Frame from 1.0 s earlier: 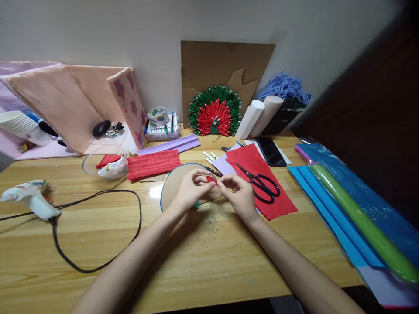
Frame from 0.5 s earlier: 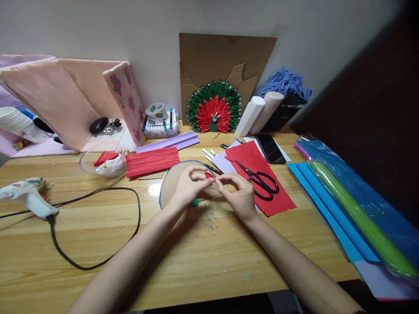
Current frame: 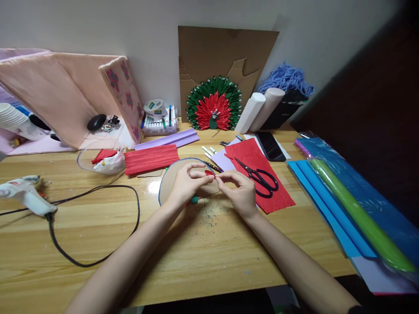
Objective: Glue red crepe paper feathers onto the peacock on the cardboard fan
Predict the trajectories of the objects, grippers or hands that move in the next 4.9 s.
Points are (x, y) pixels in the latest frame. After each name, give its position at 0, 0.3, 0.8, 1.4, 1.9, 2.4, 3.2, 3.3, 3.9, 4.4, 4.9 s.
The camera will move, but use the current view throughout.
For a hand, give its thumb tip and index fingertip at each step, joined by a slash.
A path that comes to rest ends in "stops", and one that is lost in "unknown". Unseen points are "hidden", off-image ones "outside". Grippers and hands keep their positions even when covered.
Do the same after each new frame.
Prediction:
left hand: (214, 177)/(205, 167) (218, 180)/(207, 167) (217, 178)/(210, 168) (216, 177)/(212, 176) (220, 178)/(217, 176) (220, 177)/(216, 178) (207, 182)/(208, 185) (208, 184)/(208, 187) (205, 182)/(205, 185) (211, 178)/(211, 183) (212, 177)/(211, 180)
right hand: (218, 180)/(215, 177) (218, 178)/(218, 177) (217, 177)/(216, 177) (218, 180)/(216, 177) (221, 178)/(219, 178) (219, 179)/(217, 179) (212, 178)/(213, 169) (211, 180)/(211, 172) (210, 181)/(211, 176) (212, 179)/(215, 174) (214, 178)/(215, 176)

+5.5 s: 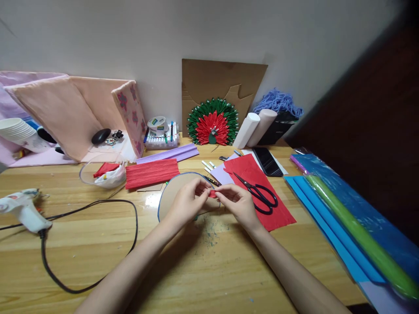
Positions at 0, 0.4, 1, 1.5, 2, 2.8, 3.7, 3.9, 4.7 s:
left hand: (210, 191)/(212, 189) (213, 195)/(215, 193) (214, 200)/(215, 191) (212, 190)/(211, 188) (212, 193)/(215, 191) (213, 198)/(215, 198) (213, 197)/(214, 198) (214, 199)/(215, 200) (210, 198)/(212, 199)

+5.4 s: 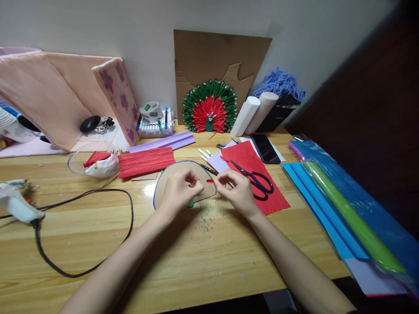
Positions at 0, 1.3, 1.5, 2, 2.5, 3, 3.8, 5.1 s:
left hand: (199, 182)/(199, 184) (210, 178)/(208, 182) (209, 177)/(208, 182) (209, 178)/(207, 173) (215, 180)/(212, 189) (211, 177)/(209, 181) (212, 183)/(213, 179) (215, 182)/(215, 180)

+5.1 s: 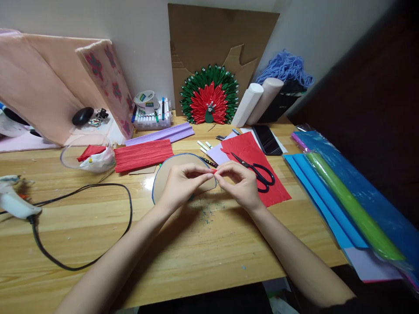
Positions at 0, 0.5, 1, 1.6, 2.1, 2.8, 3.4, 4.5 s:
left hand: (214, 175)/(214, 173) (215, 175)/(207, 172) (212, 181)/(206, 171) (212, 180)/(217, 176) (209, 177)/(210, 178) (212, 179)/(211, 181) (211, 178)/(210, 179) (206, 175)/(207, 176)
right hand: (217, 177)/(216, 176) (216, 178)/(217, 176) (212, 181)/(219, 176) (215, 179)/(219, 175) (214, 179)/(213, 176) (215, 181)/(211, 181) (214, 178)/(214, 176) (222, 172)/(222, 170)

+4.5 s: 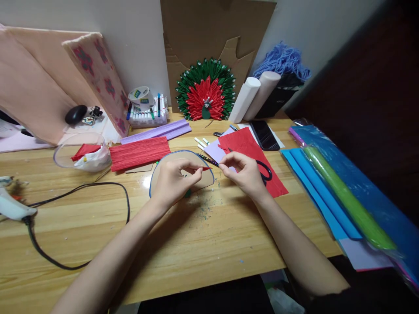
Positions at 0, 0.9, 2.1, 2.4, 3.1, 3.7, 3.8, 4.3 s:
left hand: (203, 171)/(204, 172) (209, 171)/(210, 179) (209, 174)/(209, 176) (207, 175)/(207, 177) (201, 173)/(202, 179) (205, 171)/(205, 180) (205, 167)/(207, 175) (208, 174)/(208, 178)
right hand: (218, 168)/(219, 166) (214, 179)/(209, 178) (211, 173)/(213, 173) (212, 175)/(213, 174) (214, 168)/(210, 171) (212, 176)/(207, 175) (213, 173)/(210, 173) (213, 173)/(211, 174)

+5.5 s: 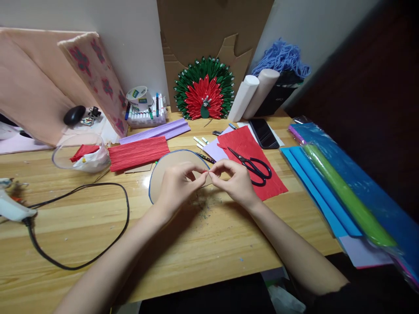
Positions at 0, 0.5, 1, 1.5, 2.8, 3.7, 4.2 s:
right hand: (210, 174)/(211, 174) (210, 178)/(209, 177) (210, 176)/(210, 175) (213, 169)/(213, 164) stops

